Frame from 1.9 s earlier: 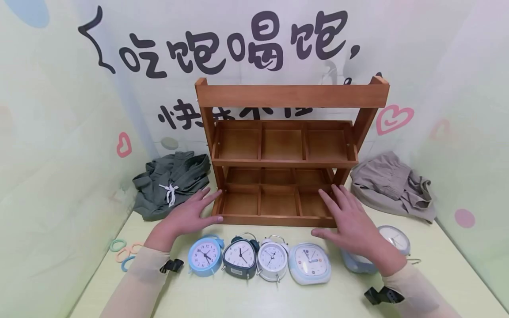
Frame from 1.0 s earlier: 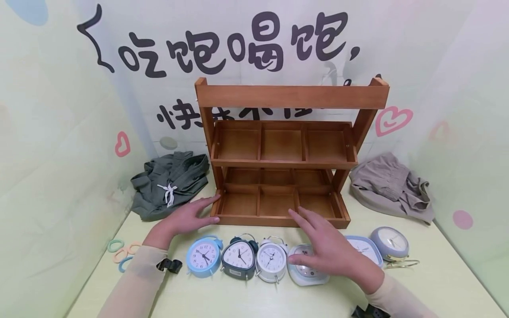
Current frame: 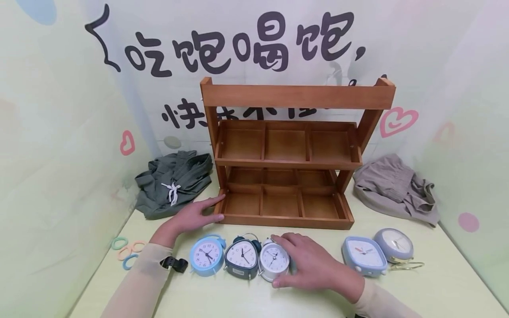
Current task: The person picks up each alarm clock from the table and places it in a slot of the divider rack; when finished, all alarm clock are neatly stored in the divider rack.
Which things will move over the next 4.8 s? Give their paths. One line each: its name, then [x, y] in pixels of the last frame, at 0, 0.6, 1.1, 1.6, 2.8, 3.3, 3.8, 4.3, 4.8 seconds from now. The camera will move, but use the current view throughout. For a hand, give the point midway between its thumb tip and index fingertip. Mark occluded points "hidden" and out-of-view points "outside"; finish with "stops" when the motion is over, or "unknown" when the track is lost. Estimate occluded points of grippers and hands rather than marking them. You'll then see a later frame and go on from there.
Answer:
white round twin-bell alarm clock: [274, 259] [277, 257] [277, 257] [277, 257] [262, 214] [251, 198] [245, 194] [242, 198] [241, 200]
right hand: [273, 261] [274, 260] [273, 258] [274, 261] [261, 217] [249, 201] [243, 198] [241, 202] [240, 202]

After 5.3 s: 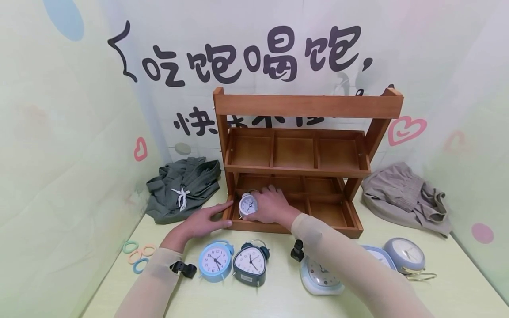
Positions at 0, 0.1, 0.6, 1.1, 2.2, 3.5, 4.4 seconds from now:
right hand: [248, 209] [249, 208] [248, 208] [249, 208] [253, 205] [249, 262] [252, 266]

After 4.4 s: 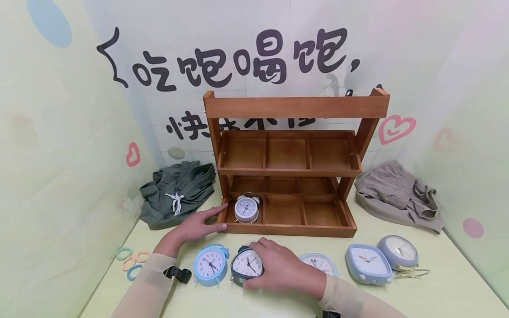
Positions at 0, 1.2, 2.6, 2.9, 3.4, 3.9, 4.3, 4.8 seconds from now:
dark green triangular alarm clock: [247, 264] [273, 214] [281, 208] stops
right hand: [246, 268] [272, 218] [280, 211] [281, 211] [283, 205] [280, 205] [261, 223] [234, 242]

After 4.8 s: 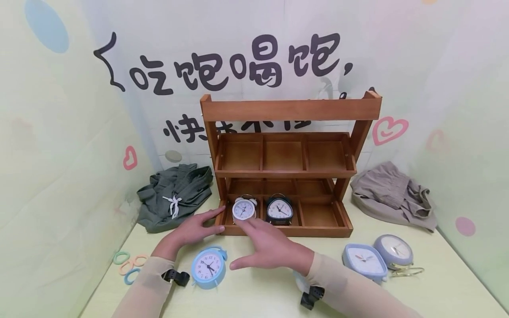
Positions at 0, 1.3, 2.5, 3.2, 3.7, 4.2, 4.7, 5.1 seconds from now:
light blue round alarm clock: [208, 267] [207, 267] [233, 260] [274, 232] [300, 219] [317, 208] stops
right hand: [232, 243] [204, 269] [231, 262] [273, 235] [301, 220] [316, 210] stops

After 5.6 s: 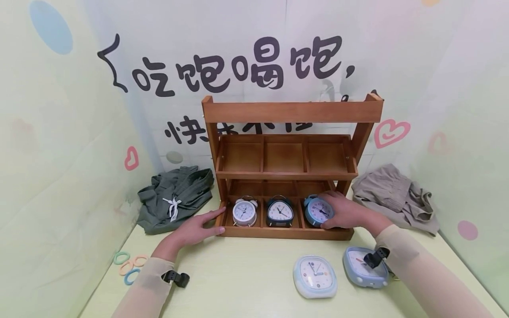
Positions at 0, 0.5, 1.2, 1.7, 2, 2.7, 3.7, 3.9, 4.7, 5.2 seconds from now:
pale blue and white rounded-square alarm clock: [315, 276] [315, 276] [315, 276] [315, 276] [315, 276] [315, 274] [306, 261] [300, 247] [265, 174] [247, 158]
right hand: [320, 212] [320, 212] [316, 213] [312, 242] [309, 258] [308, 281] [301, 263] [295, 250] [261, 176] [244, 160]

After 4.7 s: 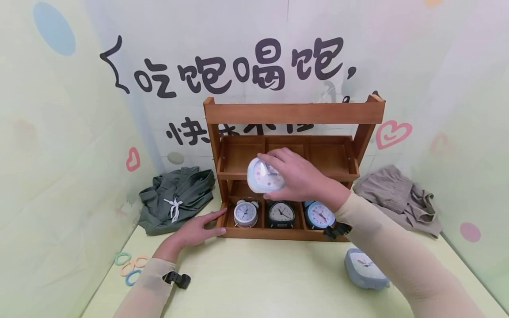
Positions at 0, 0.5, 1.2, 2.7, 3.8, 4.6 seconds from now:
pale blue and white rounded-square alarm clock: [266, 175] [249, 159] [242, 157] stops
right hand: [262, 177] [245, 161] [236, 157] [237, 163] [297, 208] [335, 244]

